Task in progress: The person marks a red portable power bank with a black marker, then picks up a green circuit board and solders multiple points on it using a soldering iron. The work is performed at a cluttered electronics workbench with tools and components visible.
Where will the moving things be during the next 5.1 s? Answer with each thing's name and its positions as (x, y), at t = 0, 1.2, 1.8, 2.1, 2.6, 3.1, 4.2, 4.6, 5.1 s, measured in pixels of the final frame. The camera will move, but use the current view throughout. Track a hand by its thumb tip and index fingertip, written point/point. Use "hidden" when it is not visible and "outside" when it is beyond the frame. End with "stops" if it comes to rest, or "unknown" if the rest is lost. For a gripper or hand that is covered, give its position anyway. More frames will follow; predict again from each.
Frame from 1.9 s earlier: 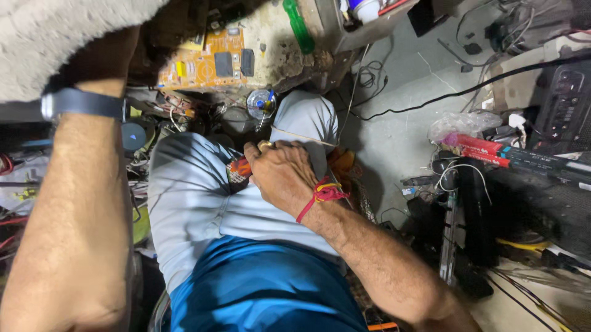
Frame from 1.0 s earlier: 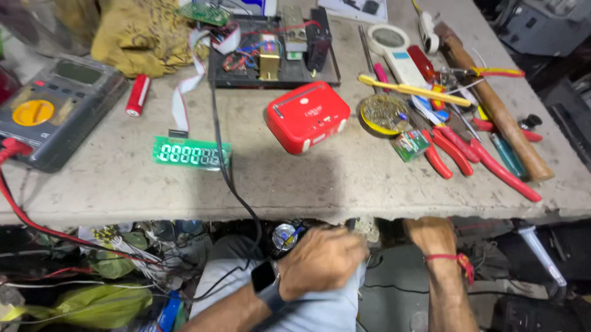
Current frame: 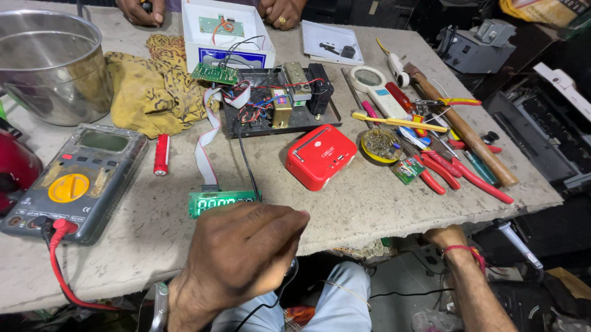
red portable power bank / radio: (320, 157) (320, 157) (326, 153) (332, 160) stops
black marker: hidden (421, 100) (397, 167) (379, 205) (378, 203) (381, 198) (378, 194) (380, 194) (382, 190)
left hand: (294, 233)/(301, 215) (336, 166)/(302, 131) (323, 185)/(309, 114) (328, 191)/(322, 129) (322, 209)/(320, 127) (325, 196)/(315, 139) (321, 198)/(311, 131) (323, 194)/(312, 130) (321, 198)/(311, 132)
right hand: (419, 223)/(428, 221) (415, 105)/(405, 114) (380, 161)/(384, 149) (353, 187)/(363, 176) (345, 183)/(358, 172) (344, 182)/(353, 173) (338, 179)/(347, 173) (341, 179)/(350, 174) (342, 178)/(351, 173)

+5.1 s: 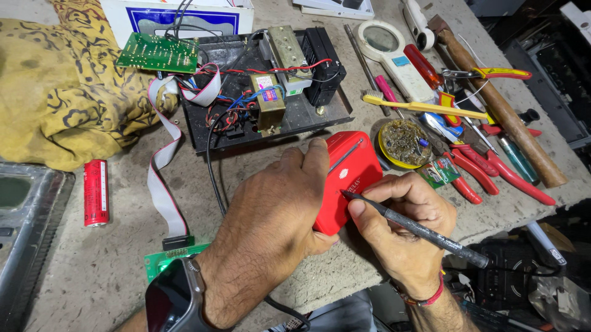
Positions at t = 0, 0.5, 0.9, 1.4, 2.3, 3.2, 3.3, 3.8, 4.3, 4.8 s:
black marker: (415, 228) (412, 228) (431, 228) (413, 224) (416, 221) (416, 220) (416, 221) (418, 217) (423, 212) (429, 200)
left hand: (330, 240)/(312, 144) (331, 234)/(313, 144) (332, 219)/(312, 146) (328, 227)/(311, 144) (330, 229)/(313, 142) (330, 225)/(314, 143) (331, 225)/(314, 141) (330, 225)/(315, 145) (335, 222)/(314, 147) (340, 215)/(315, 158)
right hand: (356, 206)/(369, 199) (357, 203)/(369, 198) (375, 201)/(383, 189) (358, 200)/(366, 187) (361, 197)/(370, 187) (363, 193)/(372, 184) (365, 195)/(372, 186) (366, 193)/(374, 182) (369, 187)/(378, 178) (374, 187)/(380, 174)

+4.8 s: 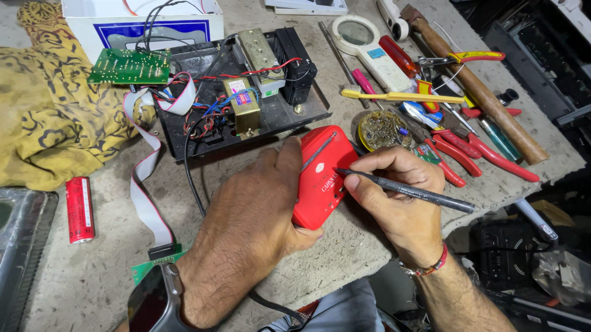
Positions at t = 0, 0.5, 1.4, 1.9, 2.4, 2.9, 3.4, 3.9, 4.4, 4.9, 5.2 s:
red portable power bank / radio: (322, 176) (323, 175) (325, 174) (324, 173) (324, 172) (325, 172) (325, 172) (326, 173) (323, 173) (330, 194) (330, 194)
black marker: (404, 189) (401, 189) (405, 190) (410, 177) (412, 178) (410, 177) (409, 172) (416, 176) (426, 196) (404, 164) (442, 199)
black marker cap: hidden hidden hidden hidden hidden hidden hidden hidden (369, 152) (378, 127) (356, 181)
left hand: (319, 211)/(290, 158) (323, 217)/(291, 152) (318, 215)/(293, 151) (319, 212)/(291, 156) (320, 210)/(291, 154) (321, 211)/(292, 146) (323, 214)/(291, 149) (326, 212)/(295, 157) (320, 233)/(276, 167) (347, 244)/(307, 120) (353, 225)/(340, 155)
right hand: (352, 181)/(357, 167) (349, 181)/(353, 171) (353, 178)/(358, 169) (357, 171)/(361, 163) (355, 170)/(360, 164) (355, 170)/(360, 162) (358, 165)/(362, 157) (367, 164)/(373, 157) (397, 167)/(397, 151) (377, 140)/(392, 120) (379, 180)/(414, 143)

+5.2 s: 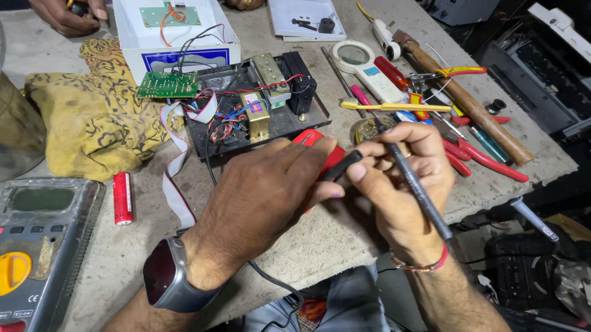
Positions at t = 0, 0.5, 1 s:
black marker: (412, 181) (421, 199) (407, 196)
black marker cap: (342, 166) (335, 166) (356, 191)
left hand: (338, 197)/(328, 143) (307, 187)/(329, 154) (335, 207)/(347, 184)
right hand: (362, 167)/(388, 137) (410, 176)/(389, 155) (419, 169)/(356, 142)

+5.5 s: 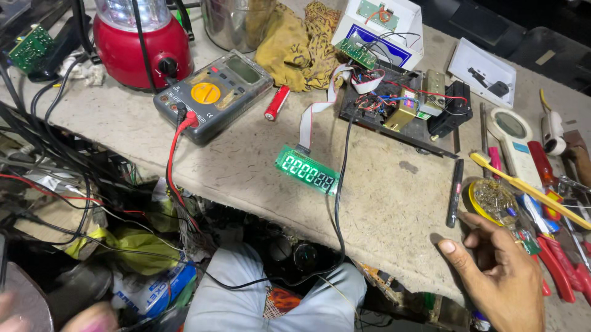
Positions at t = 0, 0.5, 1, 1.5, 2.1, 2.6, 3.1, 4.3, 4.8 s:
left hand: (162, 246)/(136, 239) (286, 213)/(269, 218) (303, 161)/(298, 152) (350, 47)/(340, 65) outside/(384, 2) (373, 18)/(366, 26) (385, 13)/(368, 29) (346, 16)/(335, 7) (346, 44)/(343, 51)
right hand: (444, 247)/(468, 219) (444, 233)/(473, 214) (461, 227)/(487, 219) (462, 227)/(481, 221) (446, 219)/(450, 202) (478, 168)/(501, 175) (564, 91)/(550, 126) (495, 130)/(501, 160) (498, 123)/(505, 156)

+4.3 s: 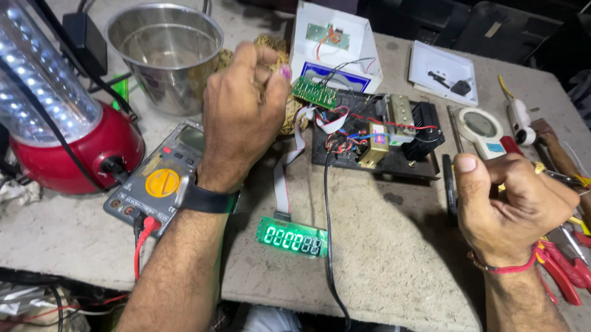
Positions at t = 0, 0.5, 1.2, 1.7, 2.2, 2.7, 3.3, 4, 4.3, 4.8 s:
green circuit board with solder points: (314, 92) (318, 94) (305, 100) (307, 105) (312, 115) (314, 103) (310, 104) (314, 100) stops
left hand: (284, 70)/(271, 59) (296, 81)/(296, 88) (282, 95)/(296, 93) (296, 104)/(311, 76) (289, 106)/(303, 81) (313, 117)/(303, 80) (302, 122)/(304, 73) (305, 130)/(314, 70) stops
right hand: (469, 159)/(482, 187) (470, 155)/(485, 187) (458, 160)/(475, 185) (469, 154)/(478, 181) (466, 174)/(467, 180) (457, 161)/(454, 149) (453, 166)/(466, 188) (433, 160)/(449, 177) (436, 161)/(454, 180) (463, 156)/(475, 175)

